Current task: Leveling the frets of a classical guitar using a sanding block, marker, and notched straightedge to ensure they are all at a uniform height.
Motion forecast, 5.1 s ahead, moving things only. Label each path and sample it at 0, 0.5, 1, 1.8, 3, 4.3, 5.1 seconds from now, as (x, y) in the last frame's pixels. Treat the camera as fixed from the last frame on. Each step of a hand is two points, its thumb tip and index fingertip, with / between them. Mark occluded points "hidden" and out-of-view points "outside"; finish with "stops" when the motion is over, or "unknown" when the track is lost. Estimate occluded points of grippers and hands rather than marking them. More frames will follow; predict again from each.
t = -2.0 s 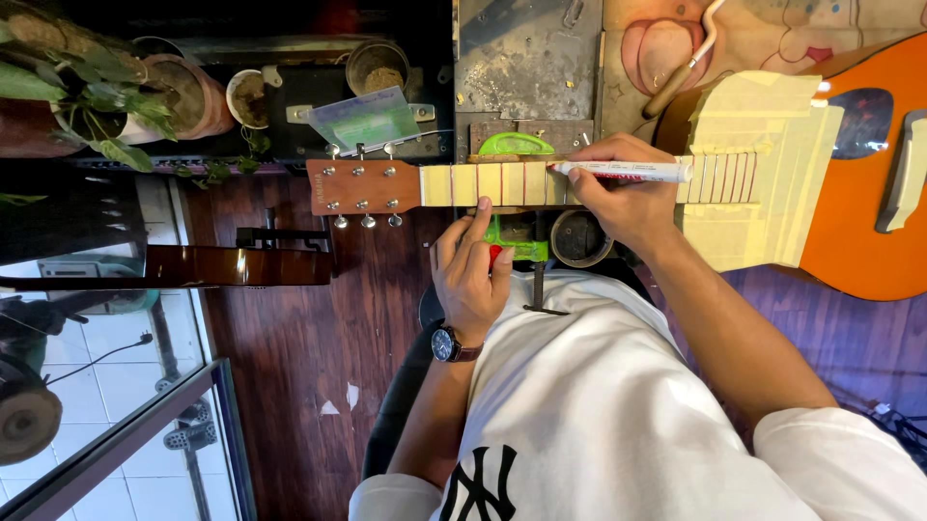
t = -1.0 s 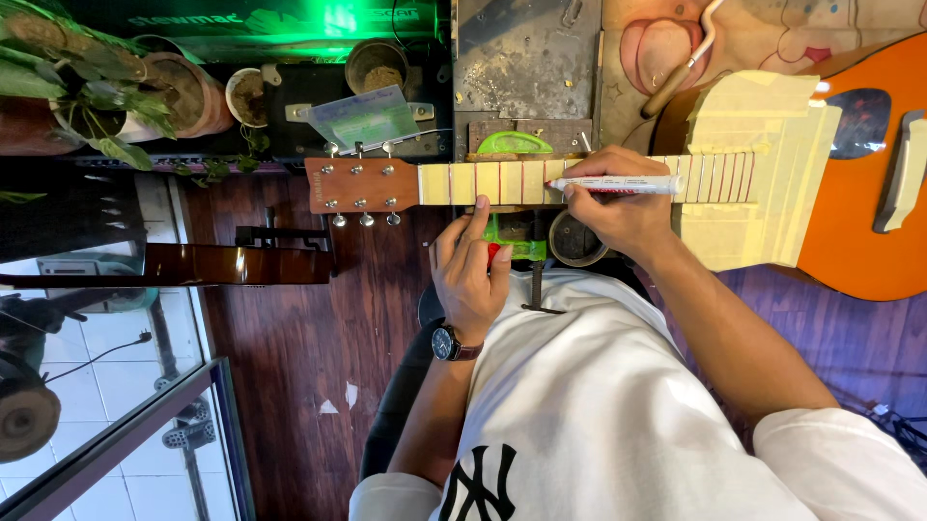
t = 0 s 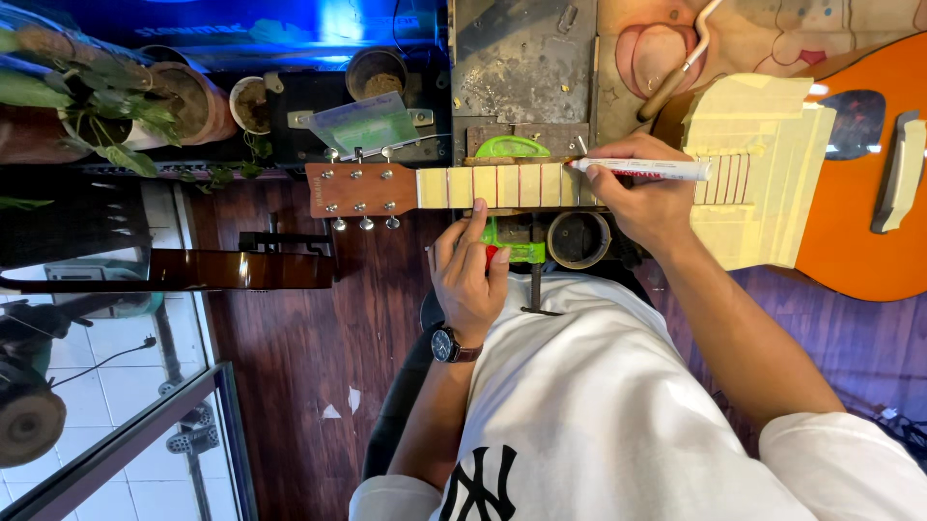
white marker with red tip: (637, 168) (634, 173) (633, 175) (631, 181) (661, 165) (652, 177) (651, 199)
right hand: (587, 164)/(593, 153) (583, 168)/(588, 160) (582, 172)/(587, 164) (581, 179)/(584, 171) (608, 162)/(611, 154) (602, 173)/(606, 169) (599, 199)/(600, 192)

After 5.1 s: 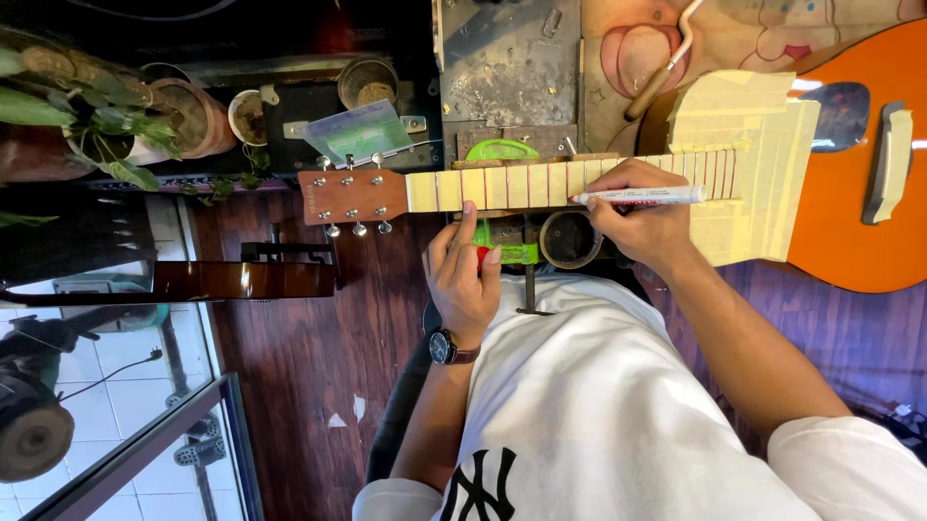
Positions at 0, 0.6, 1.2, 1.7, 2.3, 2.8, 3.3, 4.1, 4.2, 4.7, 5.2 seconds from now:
white marker with red tip: (637, 195) (660, 162) (659, 163) (659, 175) (660, 180) (661, 182) (659, 190) (685, 155) (682, 158) (675, 162) (674, 172)
red marker cap: (482, 256) (482, 257) (484, 255) (485, 256) (485, 256) (486, 257) (485, 256) (565, 204) (571, 182) (564, 167) (561, 167)
left hand: (496, 245)/(484, 263) (497, 247)/(485, 263) (497, 247)/(485, 265) (497, 248)/(487, 265) (498, 248)/(488, 266) (498, 249)/(487, 267) (499, 247)/(488, 265) (592, 197)/(557, 209) (600, 173)/(563, 191) (590, 153)/(560, 177) (584, 154)/(557, 177)
right hand: (587, 197)/(588, 189) (610, 158)/(614, 151) (608, 160)/(613, 154) (609, 172)/(613, 166) (607, 175)/(613, 171) (610, 179)/(613, 175) (607, 189)/(610, 187) (638, 153)/(638, 143) (632, 155)/(634, 146) (627, 157)/(631, 154) (625, 168)/(629, 168)

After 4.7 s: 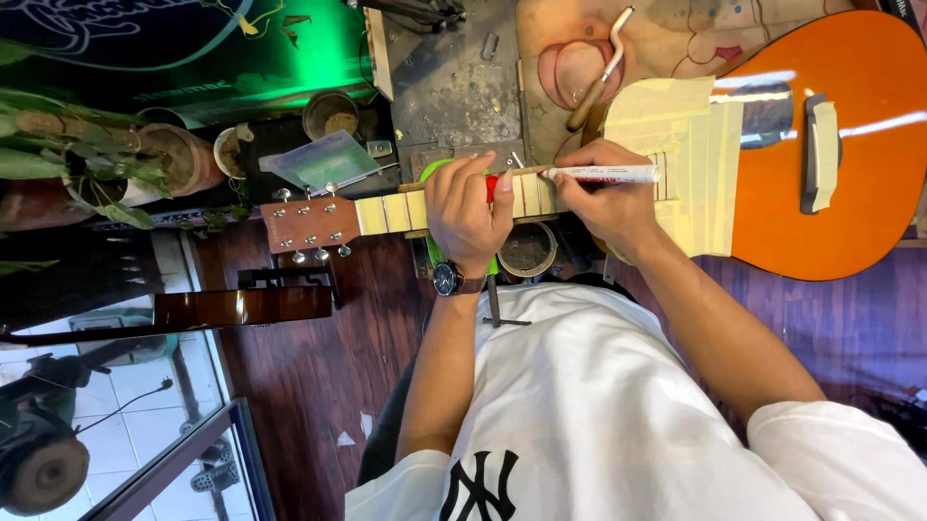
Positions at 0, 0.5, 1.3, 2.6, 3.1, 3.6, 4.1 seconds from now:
white marker with red tip: (598, 174) (598, 183) (600, 201) (619, 170) (617, 175) (618, 185) (617, 189)
right hand: (554, 172)/(558, 168) (553, 182)/(556, 182) (553, 206)/(557, 208) (574, 167)/(574, 160) (570, 178)/(574, 172) (568, 190)/(573, 187) (571, 195)/(572, 192)

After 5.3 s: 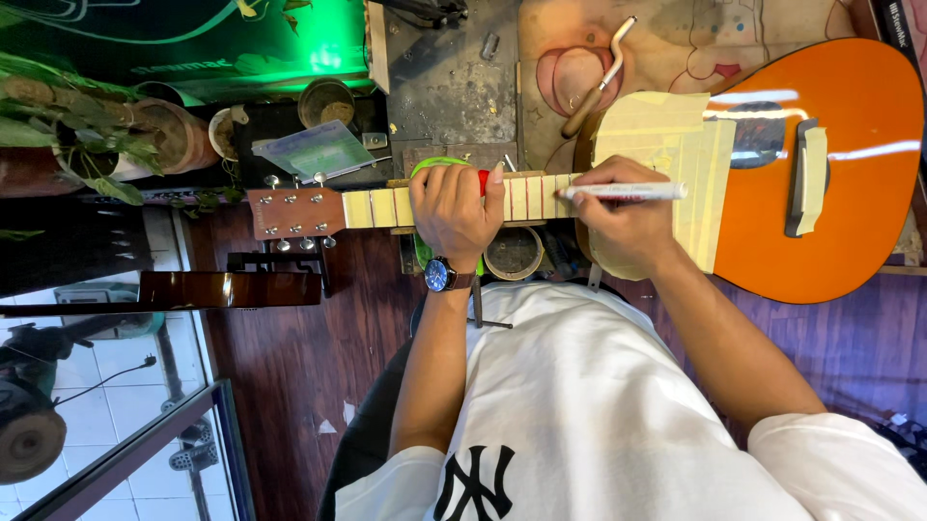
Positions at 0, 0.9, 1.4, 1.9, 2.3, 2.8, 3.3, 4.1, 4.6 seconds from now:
white marker with red tip: (621, 192) (620, 178) (620, 189) (619, 202) (619, 212) (622, 200) (639, 192) (636, 185) (634, 198)
right hand: (574, 192)/(573, 188) (575, 176)/(577, 171) (574, 190)/(576, 185) (573, 204)/(574, 200) (574, 214)/(575, 213) (579, 196)/(577, 191) (590, 189)/(590, 184) (588, 180)/(591, 175) (587, 196)/(589, 192)

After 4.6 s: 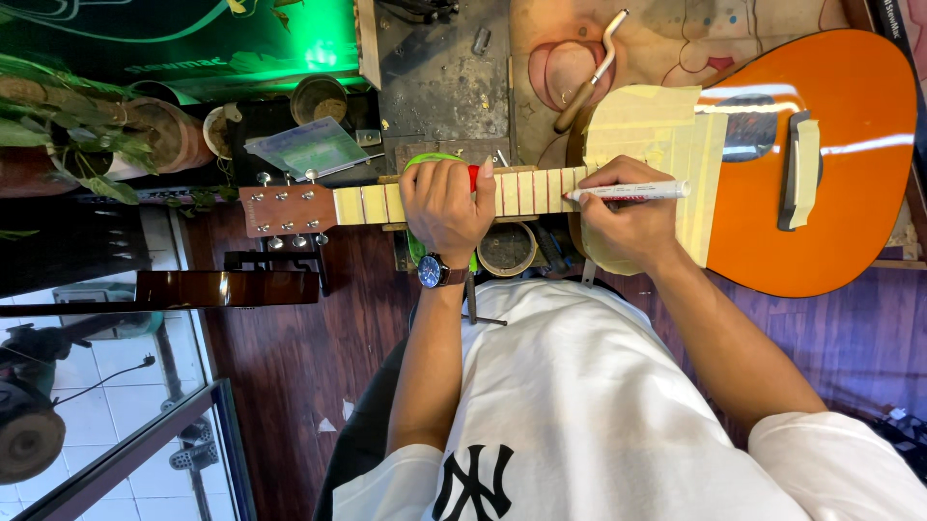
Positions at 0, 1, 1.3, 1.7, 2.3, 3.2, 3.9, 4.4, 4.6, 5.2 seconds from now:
white marker with red tip: (626, 192) (629, 209) (629, 210) (643, 181) (642, 181) (641, 195) (656, 195) (656, 178) (657, 181) (657, 188)
right hand: (579, 191)/(581, 186) (581, 207)/(582, 203) (585, 207)/(585, 202) (597, 171)/(599, 165) (594, 172)/(596, 169) (594, 192)/(595, 188) (606, 192)/(607, 185) (608, 172)/(611, 166) (607, 176)/(611, 169) (612, 185)/(610, 179)

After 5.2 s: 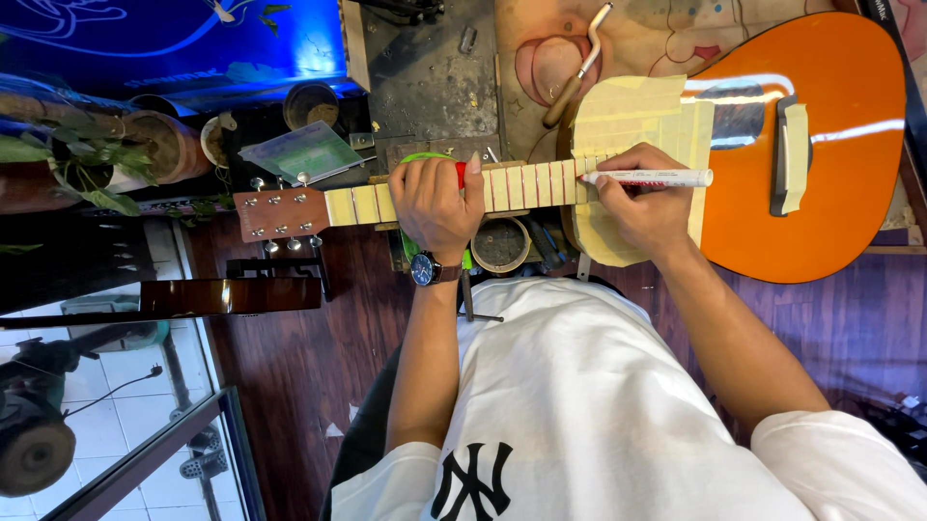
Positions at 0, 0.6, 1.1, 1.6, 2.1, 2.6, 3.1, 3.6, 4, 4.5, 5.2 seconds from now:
white marker with red tip: (645, 178) (643, 193) (651, 195) (655, 170) (656, 170) (657, 182) (659, 189) (657, 190) (672, 167) (669, 169) (670, 175)
right hand: (599, 176)/(597, 171) (595, 192)/(595, 187) (602, 192)/(603, 187) (609, 159)/(611, 151) (610, 164)/(612, 157) (611, 180)/(610, 175) (611, 190)/(610, 183) (612, 193)/(610, 186) (630, 161)/(628, 153) (624, 165)/(623, 159) (626, 174)/(624, 168)

